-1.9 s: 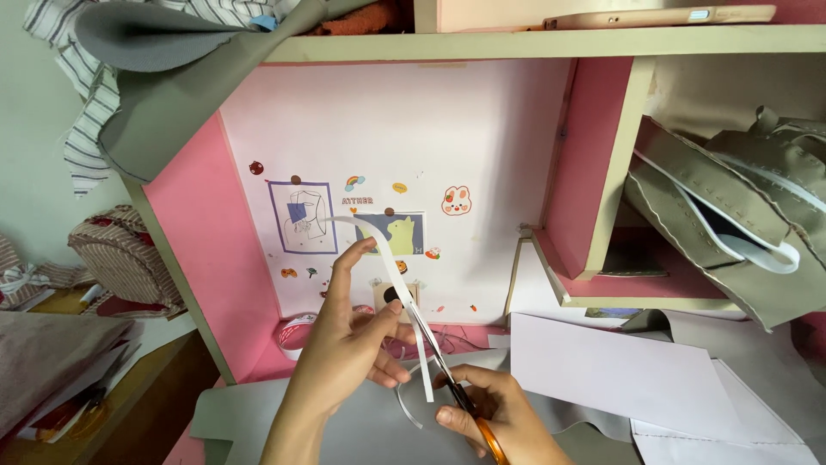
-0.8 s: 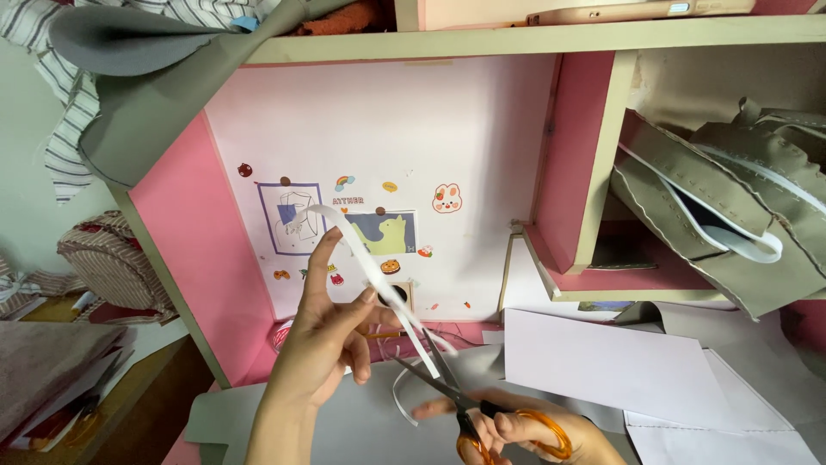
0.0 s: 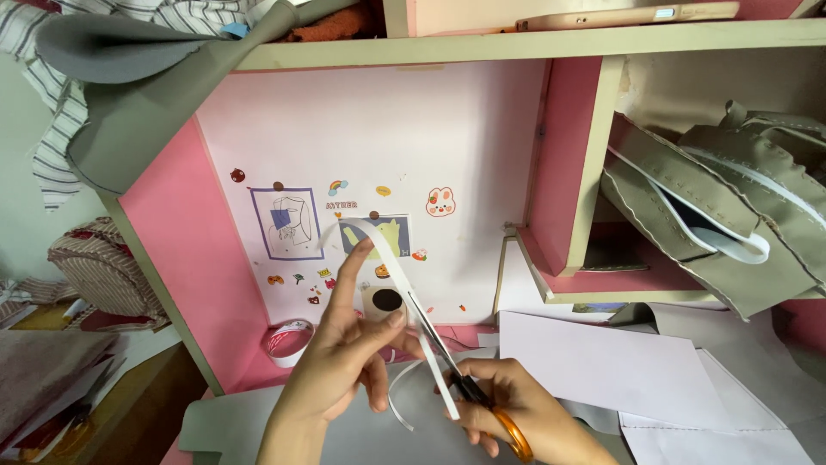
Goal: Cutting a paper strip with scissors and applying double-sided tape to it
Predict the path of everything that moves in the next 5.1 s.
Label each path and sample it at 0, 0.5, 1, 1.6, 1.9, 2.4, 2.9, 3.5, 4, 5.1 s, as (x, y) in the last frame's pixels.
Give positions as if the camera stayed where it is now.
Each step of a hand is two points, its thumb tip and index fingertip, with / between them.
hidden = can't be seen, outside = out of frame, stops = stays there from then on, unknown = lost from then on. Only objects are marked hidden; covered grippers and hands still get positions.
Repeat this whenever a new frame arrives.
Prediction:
white double-sided tape strip: (401, 284) (431, 285) (432, 279) (430, 278) (429, 278) (432, 289) (402, 301) (407, 305) (417, 314) (443, 322)
left hand: (401, 313)/(371, 241) (438, 332)/(410, 252) (431, 331)/(401, 250) (431, 326)/(399, 246) (425, 313)/(400, 248) (393, 289)/(393, 299) (383, 285)/(388, 293) (379, 282)/(380, 291) (409, 295)/(412, 307) (434, 307)/(436, 319)
right hand: (443, 413)/(444, 411) (440, 395)/(429, 369) (442, 386)/(438, 381) (437, 393)/(440, 385) (436, 393)/(439, 386) (437, 384)/(450, 397) (426, 409)/(437, 397) (458, 414)/(437, 410) (467, 418)/(437, 398) (445, 398)/(456, 393)

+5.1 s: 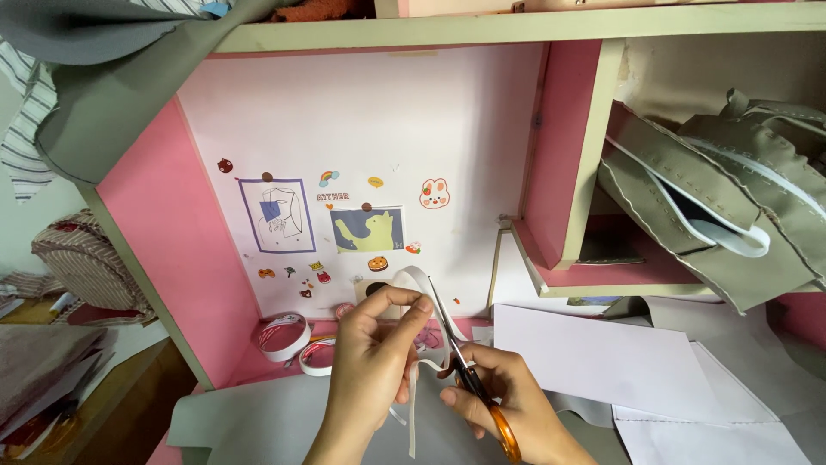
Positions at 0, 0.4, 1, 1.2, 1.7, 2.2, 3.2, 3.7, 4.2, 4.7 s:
white double-sided tape strip: (436, 316) (443, 317) (440, 318) (436, 321) (434, 320) (444, 304) (398, 295) (397, 293) (403, 301) (424, 315)
left hand: (426, 301)/(429, 313) (436, 309)/(437, 324) (434, 312)/(434, 327) (431, 311)/(430, 329) (427, 312)/(425, 332) (414, 312)/(433, 327) (383, 287)/(383, 297) (376, 286)/(380, 303) (379, 285)/(383, 301) (410, 306)/(410, 317)
right hand: (438, 393)/(449, 388) (439, 386)/(447, 384) (435, 390)/(444, 385) (434, 391)/(442, 386) (431, 391)/(452, 398) (443, 376)/(462, 381) (435, 408)/(444, 402) (449, 420)/(444, 404) (475, 437)/(444, 416) (482, 434)/(443, 406)

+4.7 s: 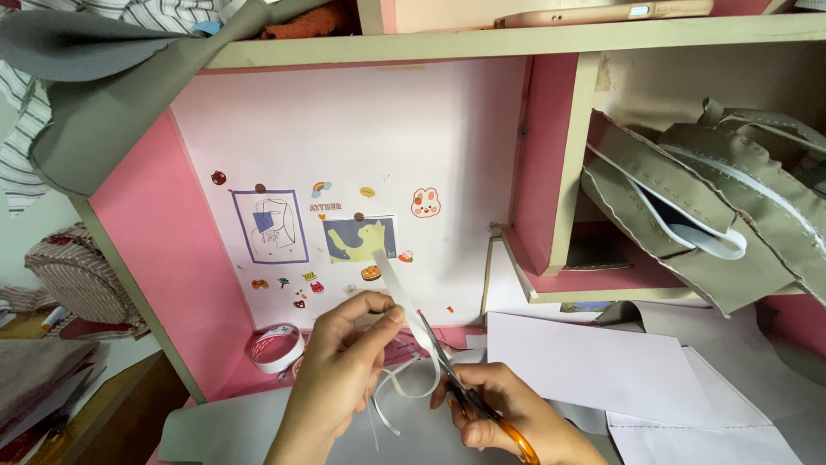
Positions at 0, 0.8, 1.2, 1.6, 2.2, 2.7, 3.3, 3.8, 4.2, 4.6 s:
orange-handled scissors: (462, 389) (469, 383) (472, 380) (538, 392) (544, 328) (616, 296) (611, 303) (553, 322) (550, 324) (546, 334)
white double-sided tape strip: (413, 320) (415, 296) (404, 292) (380, 294) (485, 349) (549, 319) (535, 324) (497, 363) (494, 367) (489, 375)
left hand: (399, 311)/(400, 323) (419, 337)/(406, 308) (391, 317)/(392, 296) (360, 322)/(372, 296) (448, 379)/(475, 363) (475, 405)/(475, 399) (471, 408)/(484, 385) (470, 352)/(477, 351) (487, 366)/(480, 374) (485, 367)/(475, 386)
right hand: (469, 437)/(433, 412) (460, 422)/(439, 397) (451, 413)/(445, 393) (501, 419)/(497, 393) (497, 359)/(514, 335) (555, 320)/(583, 300) (549, 327)/(573, 305) (505, 355)/(519, 334) (503, 356)/(519, 335) (506, 361)/(513, 339)

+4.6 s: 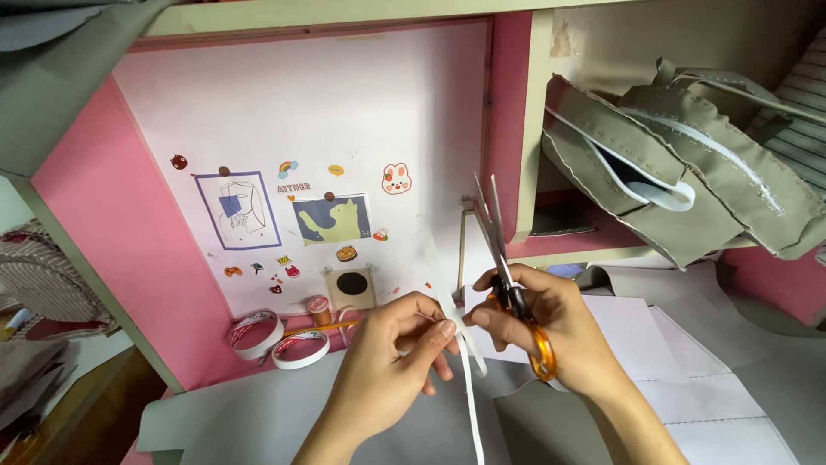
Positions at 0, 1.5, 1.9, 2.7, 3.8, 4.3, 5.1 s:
orange-handled scissors: (511, 291) (446, 351) (443, 351) (435, 345) (429, 343) (433, 346) (434, 349)
white double-sided tape strip: (458, 333) (403, 299) (402, 309) (391, 300) (369, 279) (369, 280) (365, 274)
left hand: (453, 326)/(445, 344) (395, 287)/(395, 305) (387, 293)/(386, 308) (382, 286)/(383, 304) (341, 264)/(349, 263) (332, 261)/(336, 264) (359, 280)/(335, 252)
right hand: (474, 320)/(481, 299) (420, 365)/(417, 354) (425, 367)/(417, 362) (405, 378)/(399, 344) (405, 380)/(411, 346) (408, 383)/(405, 349) (418, 386)/(405, 331)

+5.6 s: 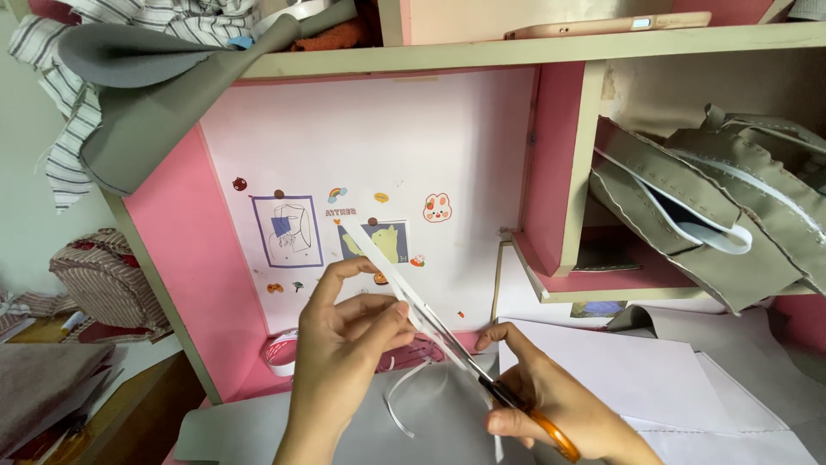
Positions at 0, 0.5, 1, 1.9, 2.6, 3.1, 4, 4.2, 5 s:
orange-handled scissors: (497, 387) (534, 389) (510, 387) (492, 378) (494, 378) (489, 380) (487, 383) (485, 382) (480, 372)
white double-sided tape strip: (416, 307) (408, 312) (422, 317) (463, 341) (472, 349) (471, 350) (471, 344) (470, 343) (451, 328)
left hand: (406, 307)/(385, 275) (401, 310)/(390, 278) (417, 323)/(411, 292) (467, 347)/(431, 297) (461, 325)/(459, 336) (460, 325)/(456, 337) (460, 323)/(456, 331) (460, 322)/(456, 330) (435, 308)/(416, 308)
right hand: (481, 425)/(475, 361) (529, 431)/(519, 400) (489, 417)/(504, 423) (463, 402)/(473, 398) (463, 402)/(472, 392) (457, 399)/(467, 392) (446, 397)/(474, 399) (449, 399)/(470, 395) (446, 407)/(472, 386)

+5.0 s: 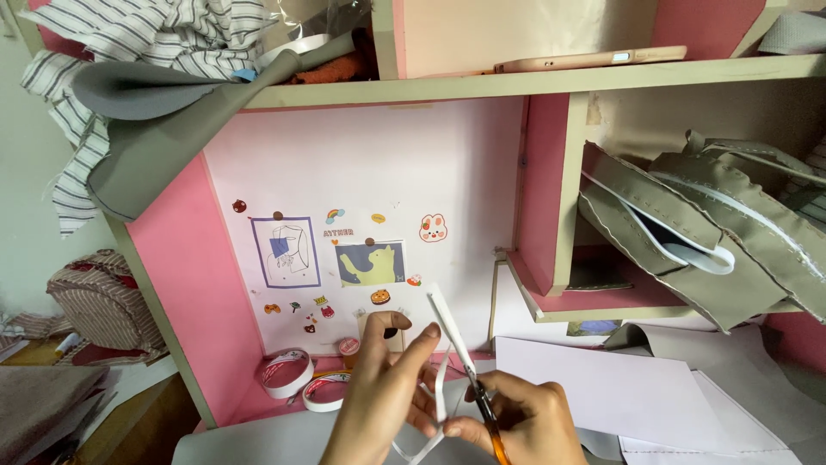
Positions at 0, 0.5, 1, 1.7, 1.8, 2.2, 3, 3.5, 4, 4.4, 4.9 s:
orange-handled scissors: (479, 393) (469, 400) (465, 405) (482, 407) (479, 411) (487, 406) (487, 407) (490, 408) (491, 410) (487, 410) (481, 405)
white double-sided tape strip: (449, 349) (434, 355) (432, 345) (433, 355) (434, 356) (455, 371) (458, 377) (462, 377) (462, 380) (461, 384) (460, 388)
left hand: (434, 330)/(415, 329) (397, 307)/(409, 319) (401, 318)/(406, 323) (396, 311)/(401, 318) (404, 316)/(406, 324) (441, 340)/(436, 333) (444, 346)/(437, 338) (442, 345)/(429, 304) (438, 344)/(439, 347) (445, 350)/(447, 356) (443, 349)/(448, 352)
right hand: (445, 429)/(471, 407) (438, 440)/(476, 422) (441, 448)/(464, 425) (458, 441)/(478, 437) (450, 448)/(473, 442) (462, 440)/(473, 435) (470, 441)/(474, 435) (475, 446)/(472, 436) (476, 445)/(479, 438) (469, 448)/(485, 441) (444, 442)/(468, 419)

